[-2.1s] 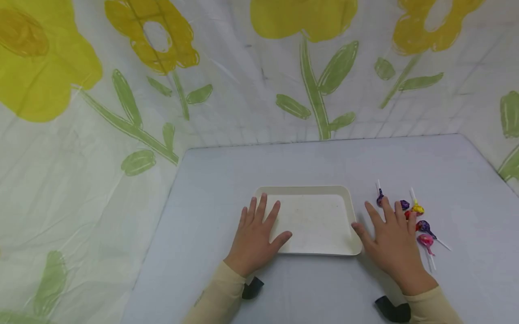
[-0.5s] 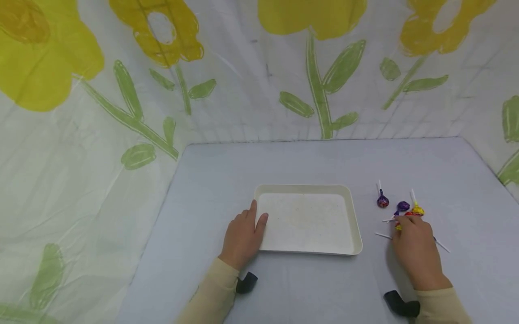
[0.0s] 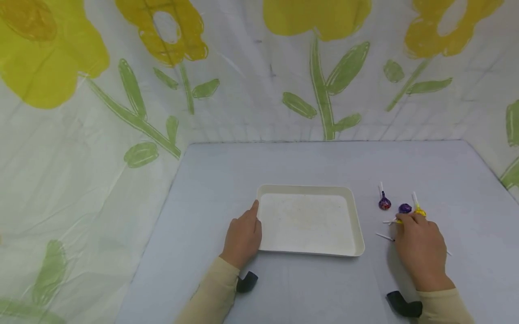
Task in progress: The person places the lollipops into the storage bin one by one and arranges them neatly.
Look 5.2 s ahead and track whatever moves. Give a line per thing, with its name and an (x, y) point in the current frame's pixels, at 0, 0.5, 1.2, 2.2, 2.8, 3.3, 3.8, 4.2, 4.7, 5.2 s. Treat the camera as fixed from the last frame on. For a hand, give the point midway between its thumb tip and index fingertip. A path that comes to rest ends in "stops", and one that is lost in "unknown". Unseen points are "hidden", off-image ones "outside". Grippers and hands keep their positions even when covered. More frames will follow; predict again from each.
yellow lollipop: (398, 221) (389, 207) (354, 198) (312, 197) (295, 198) (281, 198) (275, 198) (272, 198) stops
right hand: (397, 222) (382, 205) (348, 196) (307, 195) (291, 196) (278, 197) (271, 196) stops

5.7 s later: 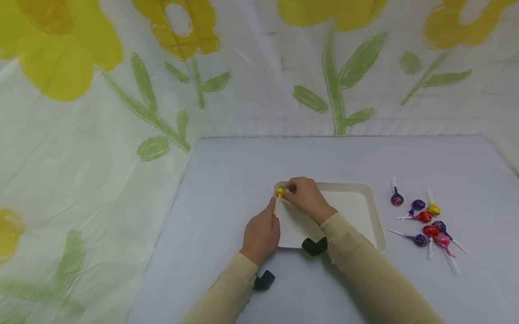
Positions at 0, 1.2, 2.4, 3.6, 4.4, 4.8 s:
right hand: (280, 192) (312, 185) (363, 186) (401, 199) stops

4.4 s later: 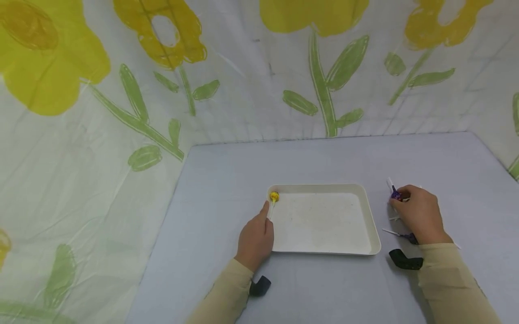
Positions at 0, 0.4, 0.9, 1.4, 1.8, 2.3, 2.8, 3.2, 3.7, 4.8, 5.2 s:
purple lollipop: (396, 193) (394, 191) (398, 186) (398, 185) (399, 183) (393, 183) (390, 184) (380, 184) (364, 186) (339, 192) (327, 194)
right hand: (392, 198) (391, 195) (396, 187) (394, 185) (394, 179) (389, 182) (382, 183) (371, 183) (355, 187) (331, 192) (323, 195)

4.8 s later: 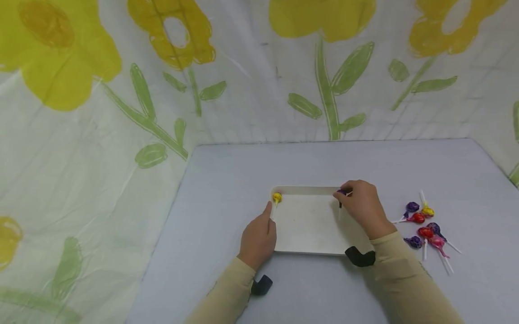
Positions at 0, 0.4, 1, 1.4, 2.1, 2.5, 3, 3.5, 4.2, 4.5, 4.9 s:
purple lollipop: (342, 193) (331, 195) (316, 196) (312, 196) (302, 198) (293, 200) (287, 199) stops
right hand: (334, 194) (326, 196) (311, 196) (307, 197) (298, 198) (289, 199) (283, 197) (283, 195) (286, 194) (289, 194) (294, 192)

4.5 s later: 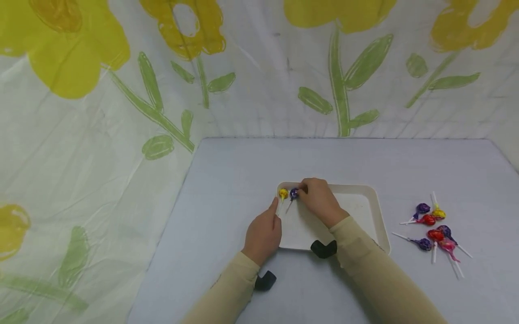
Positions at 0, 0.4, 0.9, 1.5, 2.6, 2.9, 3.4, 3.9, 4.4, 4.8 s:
right hand: (296, 191) (301, 190) (316, 186) (331, 186) (363, 181) (369, 182) (386, 183) (405, 189) (414, 200) (419, 214)

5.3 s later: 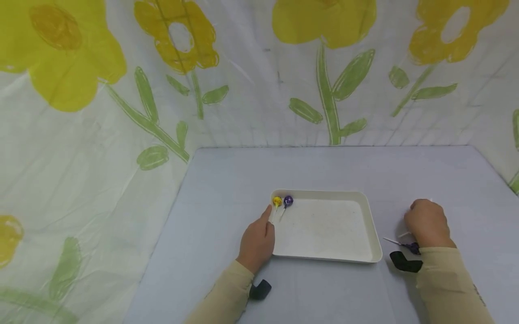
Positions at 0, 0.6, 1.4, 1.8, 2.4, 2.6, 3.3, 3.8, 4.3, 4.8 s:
purple lollipop: hidden hidden (394, 201) (383, 196) (360, 191) (353, 192) (336, 194) (323, 197) (314, 198) (308, 200)
right hand: (413, 218) (412, 213) (392, 201) (380, 194) (356, 191) (348, 192) (331, 194) (319, 199) (310, 199) (305, 199)

